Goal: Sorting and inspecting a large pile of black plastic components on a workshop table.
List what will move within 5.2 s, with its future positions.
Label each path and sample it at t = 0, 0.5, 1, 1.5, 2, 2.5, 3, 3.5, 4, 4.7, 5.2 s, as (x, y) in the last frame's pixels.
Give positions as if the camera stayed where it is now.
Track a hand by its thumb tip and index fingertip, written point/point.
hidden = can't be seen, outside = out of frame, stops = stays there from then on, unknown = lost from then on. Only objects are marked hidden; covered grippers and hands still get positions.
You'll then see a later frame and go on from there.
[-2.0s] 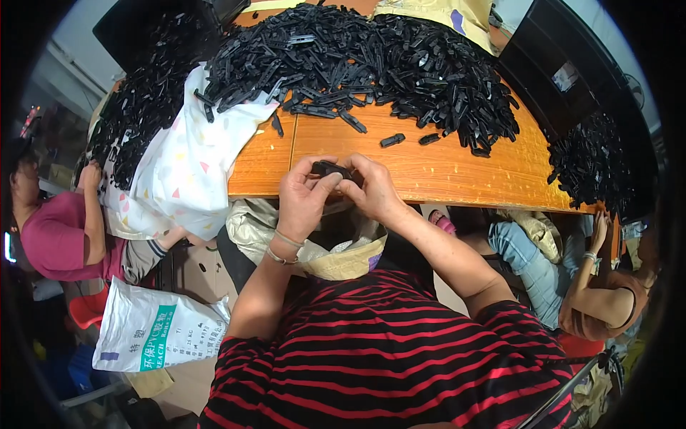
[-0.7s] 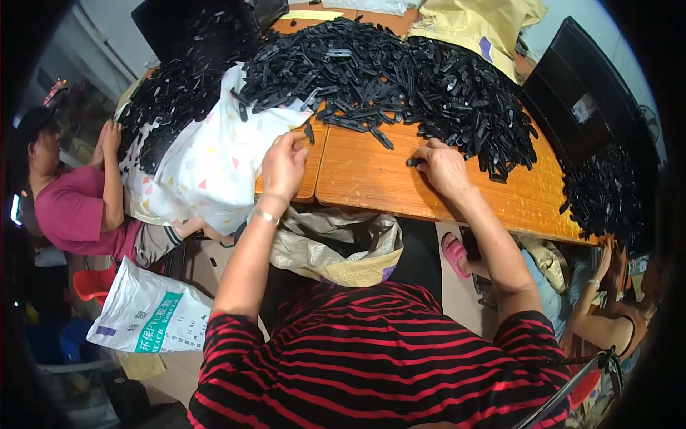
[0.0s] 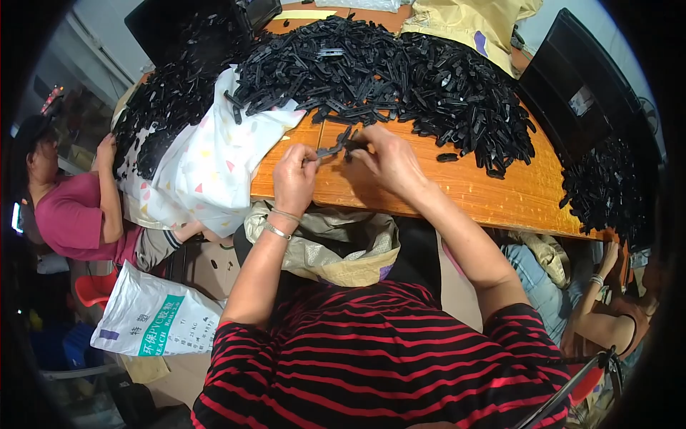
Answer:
black plastic clip piece: (354, 147) (338, 156) (338, 160) (337, 167) hidden hidden hidden hidden hidden hidden hidden
black plastic clip piece: (447, 158) (447, 158) (447, 158) (447, 158) (440, 156) (434, 155) (406, 171) (360, 149) (356, 158) (333, 178) hidden
black plastic lever piece: (343, 137) (343, 137) (343, 137) (343, 137) (343, 137) (342, 140) (340, 147) (346, 152) (344, 155) (324, 177) hidden
left hand: (314, 160)/(311, 156) (332, 162)/(331, 153) (334, 163)/(330, 147) (339, 170)/(333, 151) (323, 197)/(323, 193) (335, 145)/(329, 143) (333, 154)/(330, 143) (355, 162)/(352, 151) (360, 168)/(355, 146) (340, 177)/(338, 170) (319, 213)/(319, 213)
right hand: (357, 154)/(361, 142) (343, 163)/(347, 152) (344, 166)/(345, 154) (339, 179)/(344, 159) (410, 171)/(414, 165) (432, 162)/(430, 151) (410, 176)/(414, 166) (365, 160)/(367, 147) (362, 166)/(366, 155) (336, 189)/(344, 173) (337, 215)/(343, 199)

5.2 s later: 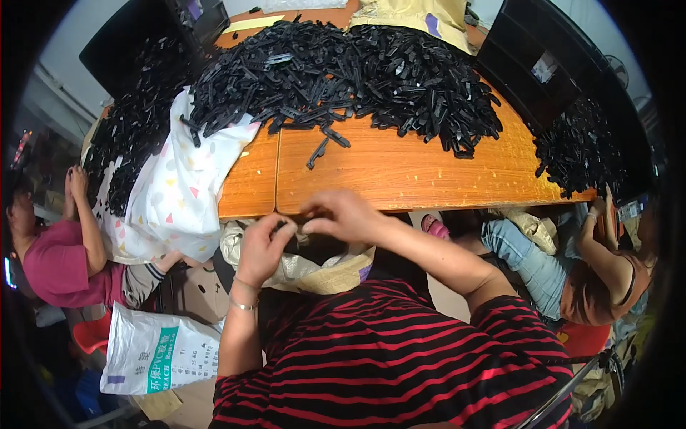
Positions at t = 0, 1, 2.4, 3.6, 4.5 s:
black plastic lever piece: (317, 152) (330, 161) (309, 171) hidden hidden
black plastic clip piece: hidden (348, 149) (323, 167) hidden hidden
black plastic lever piece: (336, 137) (336, 137) (336, 137) (330, 146) (331, 160)
black plastic clip piece: hidden hidden (376, 130) (376, 124) (344, 146)
left hand: (289, 225)/(289, 224) (332, 159)/(331, 154) (327, 168)/(323, 157) (327, 156)/(323, 144) (331, 161)/(329, 147)
right hand: (307, 224)/(311, 206) (345, 142)/(344, 131) (328, 179)/(335, 158) (377, 139)/(379, 129) (347, 157)/(349, 147)

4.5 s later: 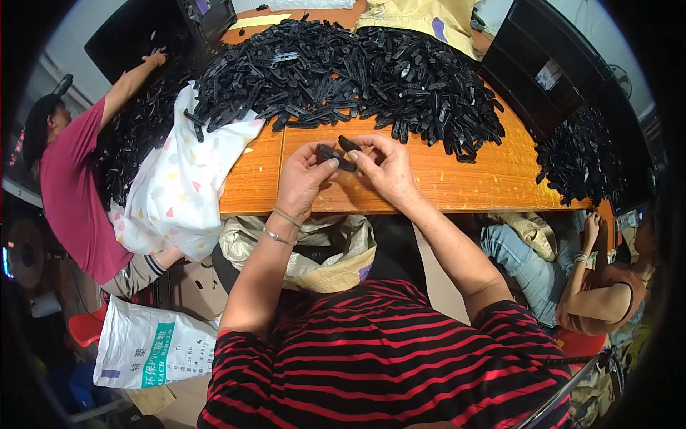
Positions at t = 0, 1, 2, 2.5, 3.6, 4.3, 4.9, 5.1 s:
black plastic clip piece: (349, 146) (335, 163) hidden hidden hidden hidden hidden hidden
black plastic lever piece: hidden hidden (323, 135) (326, 149) (326, 142) (324, 146) (307, 173) hidden
black plastic clip piece: hidden hidden (375, 129) (361, 135) (346, 142) (338, 150) (317, 177) hidden
left hand: (336, 160)/(334, 146) (338, 166)/(333, 152) (313, 136)/(312, 128) (327, 145)/(317, 134) (334, 147)/(330, 129) (337, 153)/(331, 128) (321, 175)/(322, 164) (321, 199)/(322, 194)
right hand: (352, 157)/(354, 147) (335, 172)/(340, 159) (382, 129)/(381, 122) (355, 146)/(357, 133) (351, 148)/(353, 138) (343, 157)/(345, 142) (324, 198)/(333, 184) (346, 204)/(348, 194)

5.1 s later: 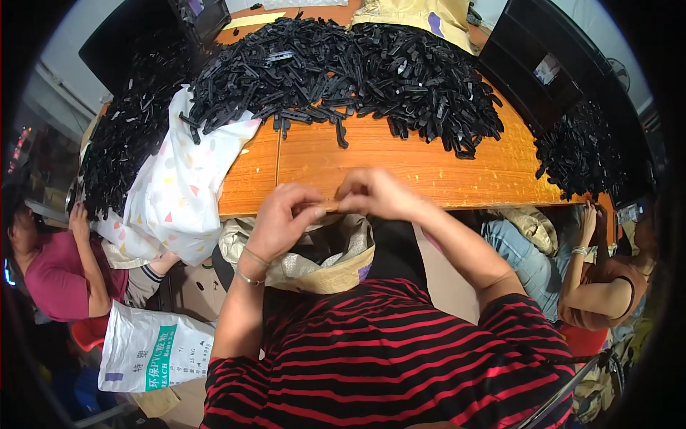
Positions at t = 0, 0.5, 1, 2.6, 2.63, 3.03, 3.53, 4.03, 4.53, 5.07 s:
black plastic lever piece: (341, 134) (346, 124) (338, 144) (330, 156) (329, 159) hidden hidden hidden hidden hidden
black plastic clip piece: hidden hidden (362, 119) (336, 157) (334, 160) hidden hidden hidden hidden hidden
black plastic lever piece: hidden hidden hidden hidden hidden hidden hidden (332, 141) (335, 150) (328, 168)
black plastic clip piece: hidden hidden hidden hidden hidden hidden (388, 136) (396, 142) (355, 140) (342, 157)
left hand: (318, 200)/(319, 195) (347, 133)/(337, 129) (339, 147)/(334, 134) (343, 160)/(338, 147) (343, 163)/(340, 153) (306, 205)/(305, 194) (301, 122)/(297, 106) (321, 154)/(323, 140) (328, 158)/(327, 150) (325, 165)/(325, 156)
right hand: (344, 204)/(346, 194) (364, 113)/(362, 108) (360, 125)/(363, 116) (335, 174)/(348, 160) (333, 178)/(347, 163) (423, 149)/(432, 136) (388, 144)/(395, 129) (392, 151)/(406, 139) (355, 145)/(355, 131) (343, 164)/(345, 161)

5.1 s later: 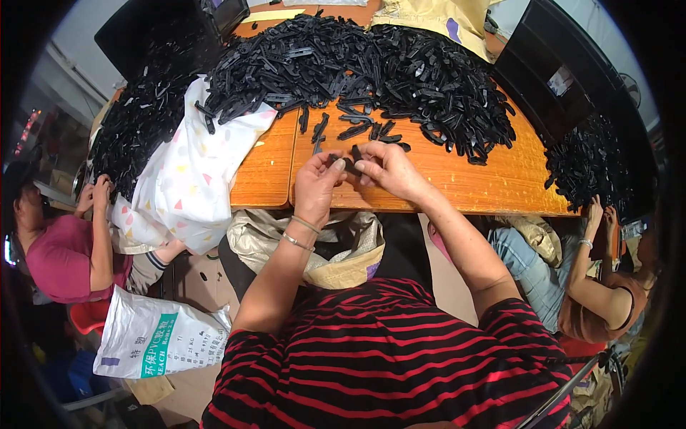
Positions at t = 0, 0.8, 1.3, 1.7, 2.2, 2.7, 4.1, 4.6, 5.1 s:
black plastic lever piece: (343, 164) (339, 162) (333, 160) (315, 182) hidden hidden hidden hidden hidden
black plastic clip piece: (357, 154) (353, 164) (347, 163) (326, 187) hidden hidden hidden hidden hidden
black plastic lever piece: (317, 146) (317, 146) (317, 146) (317, 146) (318, 142) (325, 151) (325, 155) (322, 164) hidden
black plastic clip piece: (401, 147) (401, 147) (401, 147) (401, 147) (395, 147) (398, 149) (342, 159) (336, 168) hidden
left hand: (340, 161)/(340, 153) (340, 163)/(338, 147) (347, 168)/(341, 146) (328, 185)/(326, 173) (318, 150)/(310, 144) (321, 160)/(319, 152) (342, 165)/(329, 138) (338, 172)/(331, 150) (320, 187)/(319, 181)
right hand: (357, 161)/(359, 159) (355, 170)/(357, 157) (344, 174)/(353, 158) (327, 205)/(342, 192) (401, 153)/(402, 138) (407, 151)/(409, 146) (347, 166)/(346, 148) (335, 180)/(343, 166) (370, 161)/(377, 158)

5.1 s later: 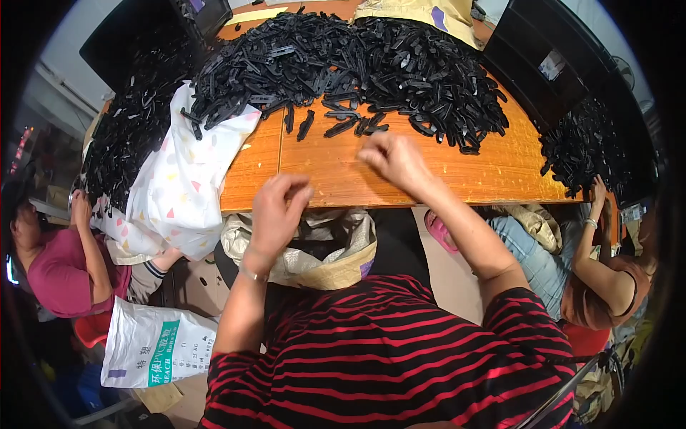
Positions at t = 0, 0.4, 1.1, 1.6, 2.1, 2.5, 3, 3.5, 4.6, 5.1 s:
black plastic lever piece: (341, 128) (345, 128) (333, 142) (323, 137) (319, 145) (319, 144) (314, 155) hidden hidden hidden
black plastic clip piece: (376, 129) (374, 123) (352, 134) (339, 135) (338, 144) (332, 146) (322, 156) hidden hidden hidden
black plastic lever piece: (305, 125) (305, 125) (305, 125) (305, 125) (305, 125) (305, 125) (305, 125) (305, 125) (315, 151) (313, 155)
black plastic clip piece: hidden hidden hidden (376, 120) (376, 120) (376, 120) (376, 120) (376, 120) (366, 128) (330, 150)
left hand: (308, 188)/(306, 181) (337, 133)/(334, 126) (327, 148)/(323, 141) (327, 139)/(321, 132) (326, 149)/(325, 137) (333, 153)/(326, 133) (328, 159)/(327, 149) (317, 188)/(315, 187) (320, 151)/(314, 139) (324, 158)/(313, 123)
right hand: (357, 158)/(365, 154) (371, 134)/(384, 127) (357, 138)/(359, 127) (339, 146)/(341, 139) (345, 146)/(342, 133) (340, 155)/(336, 140) (330, 169)/(334, 149) (354, 162)/(361, 149) (372, 133)/(377, 127) (335, 156)/(332, 141)

